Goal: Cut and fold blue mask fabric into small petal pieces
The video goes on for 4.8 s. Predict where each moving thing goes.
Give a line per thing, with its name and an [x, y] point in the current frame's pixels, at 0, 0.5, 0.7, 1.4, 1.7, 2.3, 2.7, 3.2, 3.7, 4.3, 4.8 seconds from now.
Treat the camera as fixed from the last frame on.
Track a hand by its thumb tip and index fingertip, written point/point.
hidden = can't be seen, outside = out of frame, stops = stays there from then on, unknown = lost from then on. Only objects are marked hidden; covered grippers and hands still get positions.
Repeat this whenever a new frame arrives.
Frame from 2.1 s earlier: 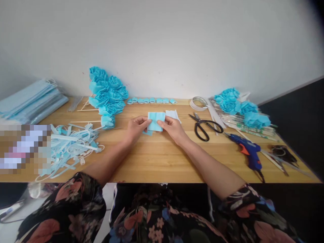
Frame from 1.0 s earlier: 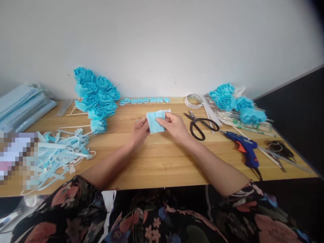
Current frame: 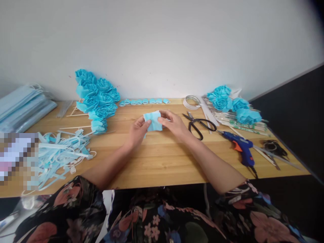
blue mask fabric square: [153, 121] [156, 120] [180, 102] [169, 109] [166, 112] [165, 116] [164, 117] [168, 114] [169, 112] [166, 117] [167, 118]
left hand: [153, 120]/[154, 117] [155, 120]/[152, 116] [153, 120]/[152, 115] [158, 128]/[162, 128] [161, 132]/[167, 132] [162, 130]/[166, 124] [163, 131]/[166, 127] [167, 137]/[168, 134] [167, 137]/[168, 135] [164, 128]/[168, 123] [165, 132]/[165, 128]
right hand: [158, 117]/[157, 114] [162, 115]/[165, 119] [181, 99]/[184, 106] [170, 107]/[172, 108] [168, 111]/[169, 107] [170, 109]/[171, 106] [167, 109]/[169, 115] [172, 107]/[174, 110] [173, 104]/[173, 109] [168, 113]/[167, 111] [175, 108]/[172, 105]

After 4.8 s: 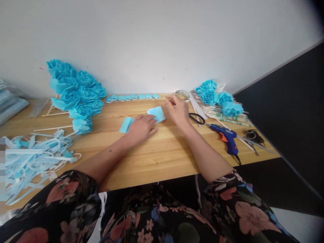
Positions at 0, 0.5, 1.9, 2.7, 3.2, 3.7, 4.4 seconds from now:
blue mask fabric square: [127, 125] [127, 125] [145, 115] [147, 111] [147, 114] [132, 120] [142, 128]
left hand: [156, 128]/[156, 124] [155, 129]/[156, 124] [142, 112]/[137, 112] [141, 117]/[136, 104] [141, 110]/[150, 118] [130, 107]/[136, 109] [136, 107]/[147, 122]
right hand: [165, 103]/[162, 100] [159, 115]/[156, 114] [147, 113]/[144, 113] [157, 105]/[158, 107] [147, 119]/[143, 121] [140, 131]/[133, 135] [143, 121]/[141, 124]

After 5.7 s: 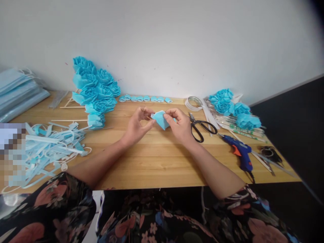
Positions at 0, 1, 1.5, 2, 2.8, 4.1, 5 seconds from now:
blue mask fabric square: [160, 119] [160, 121] [160, 119] [160, 119] [157, 112] [159, 119] [153, 116]
left hand: [157, 121]/[150, 114] [160, 126]/[155, 126] [156, 122]/[152, 109] [156, 118]/[150, 123] [158, 119]/[160, 121] [155, 118]/[153, 125] [152, 115]/[152, 115]
right hand: [164, 115]/[165, 116] [163, 115]/[162, 116] [164, 114]/[163, 115] [164, 114]/[164, 115] [159, 120]/[154, 119] [158, 120]/[160, 120] [163, 116]/[163, 118]

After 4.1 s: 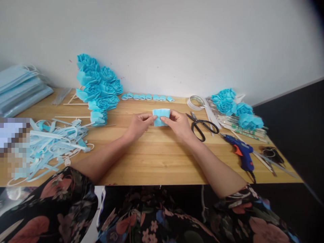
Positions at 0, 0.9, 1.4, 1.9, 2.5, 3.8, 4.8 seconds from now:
blue mask fabric square: [161, 117] [155, 114] [148, 109] [146, 108] [141, 105] [146, 107] [145, 106]
black-handled scissors: [201, 127] [201, 127] [200, 128] [203, 121] [179, 128] [172, 124] [171, 126]
left hand: [157, 116]/[155, 123] [155, 113]/[154, 113] [150, 110]/[148, 109] [148, 108]/[145, 107] [141, 105]/[141, 104] [149, 106]/[148, 107] [148, 107]/[148, 107]
right hand: [161, 119]/[162, 119] [165, 114]/[165, 116] [196, 121]/[199, 119] [200, 126]/[203, 111] [178, 116]/[162, 124] [171, 112]/[160, 123] [168, 117]/[156, 124]

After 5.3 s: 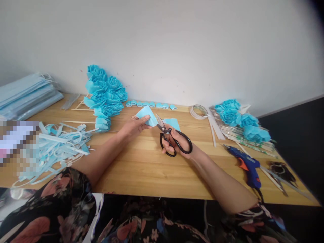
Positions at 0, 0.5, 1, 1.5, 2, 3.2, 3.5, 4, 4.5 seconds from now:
blue mask fabric square: [147, 116] [152, 121] [151, 120] [153, 123] [153, 123] [154, 126] [155, 119] [159, 129] [157, 128]
black-handled scissors: [173, 138] [173, 137] [173, 137] [173, 137] [172, 137] [208, 139] stops
left hand: [151, 117]/[152, 117] [156, 122]/[157, 122] [155, 121]/[155, 123] [157, 124]/[157, 126] [157, 124]/[156, 126] [160, 125]/[154, 128] [155, 118]/[152, 123] [161, 126]/[156, 129] [157, 123]/[154, 124]
right hand: [172, 128]/[156, 126] [171, 128]/[157, 121] [169, 129]/[157, 121] [171, 129]/[157, 122] [168, 130]/[158, 121] [162, 130]/[161, 122] [158, 122]/[158, 122] [158, 123]/[159, 123] [161, 122]/[161, 124]

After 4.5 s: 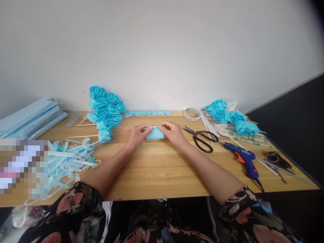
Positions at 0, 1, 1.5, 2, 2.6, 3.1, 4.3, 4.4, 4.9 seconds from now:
blue mask fabric square: [155, 133] [156, 130] [151, 130] [155, 129] [155, 129] [160, 126] [156, 132] [155, 132] [157, 135]
left hand: [154, 129]/[152, 131] [152, 127]/[149, 126] [150, 126]/[149, 127] [152, 127]/[151, 128] [152, 127]/[150, 130] [148, 124]/[147, 129] [156, 129]/[156, 127] [156, 130]/[155, 123] [158, 133]/[154, 121]
right hand: [158, 127]/[158, 129] [159, 129]/[164, 132] [161, 129]/[161, 131] [156, 130]/[159, 133] [159, 128]/[166, 133] [163, 123]/[166, 129] [157, 128]/[159, 131] [160, 126]/[160, 124] [159, 130]/[155, 129]

